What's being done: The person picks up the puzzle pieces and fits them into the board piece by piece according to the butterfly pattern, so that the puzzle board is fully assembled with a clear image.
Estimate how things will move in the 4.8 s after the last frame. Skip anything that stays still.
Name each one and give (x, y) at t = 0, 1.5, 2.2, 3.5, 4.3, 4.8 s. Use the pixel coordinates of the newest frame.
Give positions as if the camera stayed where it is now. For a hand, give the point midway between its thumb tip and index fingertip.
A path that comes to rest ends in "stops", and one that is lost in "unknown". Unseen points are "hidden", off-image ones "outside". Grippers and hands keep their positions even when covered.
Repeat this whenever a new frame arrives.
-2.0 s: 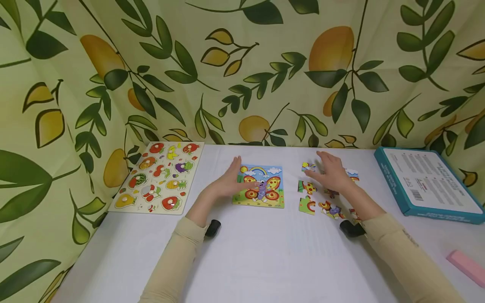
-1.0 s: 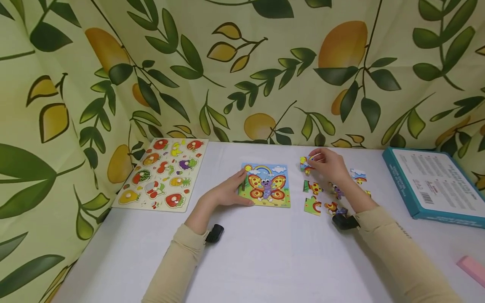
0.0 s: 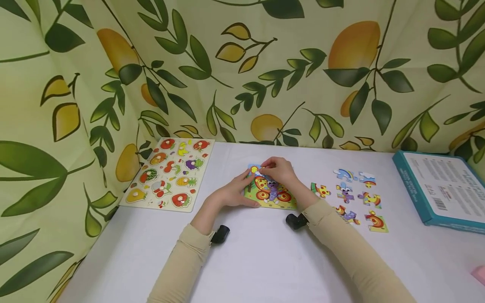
blue rainbow puzzle piece: (343, 175) (343, 175) (343, 175) (327, 166) (270, 172) (269, 174)
right hand: (264, 169) (263, 173) (283, 165) (335, 163) (280, 167) (278, 169)

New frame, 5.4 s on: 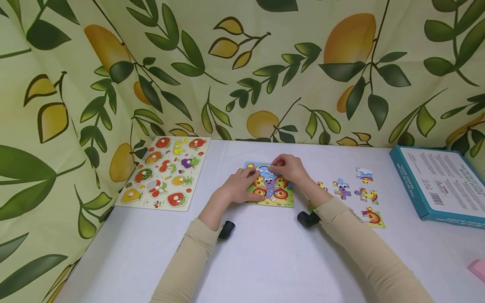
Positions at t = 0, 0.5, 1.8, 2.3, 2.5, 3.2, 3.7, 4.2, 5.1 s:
cloud corner puzzle piece: (365, 174) (365, 174) (365, 174) (365, 174) (366, 173) (284, 170) stops
right hand: (275, 167) (275, 168) (280, 170) (369, 173) (372, 174) (293, 165) (288, 167) (287, 167) (287, 172)

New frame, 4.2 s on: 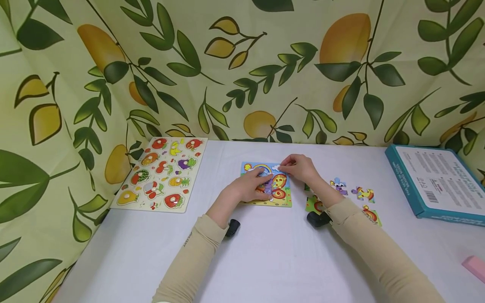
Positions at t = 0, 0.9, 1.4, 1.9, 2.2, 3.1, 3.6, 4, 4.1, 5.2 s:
green and yellow wing puzzle piece: (307, 187) (307, 187) (307, 187) (315, 185) (298, 177) (251, 180) stops
right hand: (285, 167) (285, 172) (313, 176) (322, 187) (304, 176) (259, 178) (259, 178) (259, 178) (259, 178) (344, 188)

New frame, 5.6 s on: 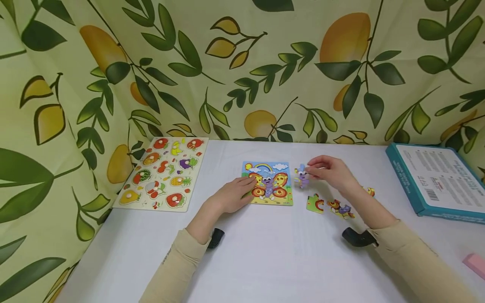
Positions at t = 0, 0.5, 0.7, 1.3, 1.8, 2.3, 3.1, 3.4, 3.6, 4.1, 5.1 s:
purple butterfly face puzzle piece: (302, 176) (268, 181) stops
yellow spotted wing puzzle piece: (370, 191) (370, 191) (370, 191) (370, 191) (370, 191) (370, 191) (370, 191) (363, 191) (365, 191) (343, 179) (278, 180)
right hand: (312, 169) (275, 172) (273, 174) (273, 173) (272, 175) (271, 175) (310, 174) (366, 185) (376, 193) (356, 177) (288, 176)

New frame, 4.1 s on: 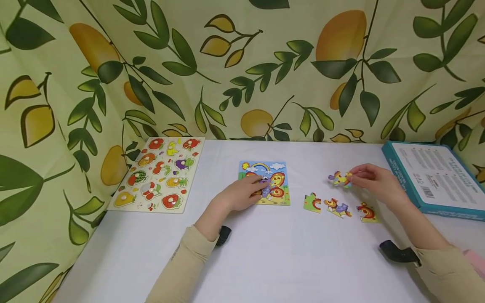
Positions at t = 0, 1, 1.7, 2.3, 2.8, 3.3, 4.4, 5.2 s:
yellow spotted wing puzzle piece: (340, 178) (276, 179) stops
green corner puzzle piece with red arc: (312, 203) (312, 203) (312, 203) (312, 203) (312, 203) (312, 203) (298, 197) (248, 192)
right hand: (353, 176) (285, 176) (284, 177) (284, 178) (284, 184) (292, 182) (305, 198) (255, 188)

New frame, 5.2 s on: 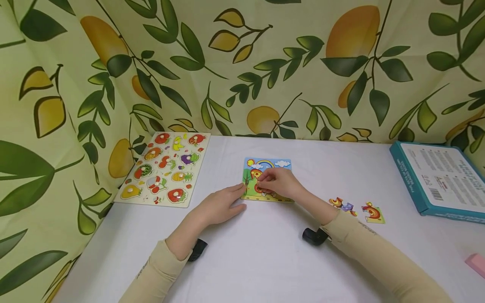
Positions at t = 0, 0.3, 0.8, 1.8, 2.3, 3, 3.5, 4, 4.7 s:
purple butterfly body puzzle piece: (343, 205) (343, 205) (343, 205) (343, 205) (343, 205) (343, 205) (343, 205) (342, 207) (282, 187)
right hand: (260, 185) (259, 186) (259, 186) (259, 186) (259, 186) (259, 185) (303, 188) (351, 213) (290, 185)

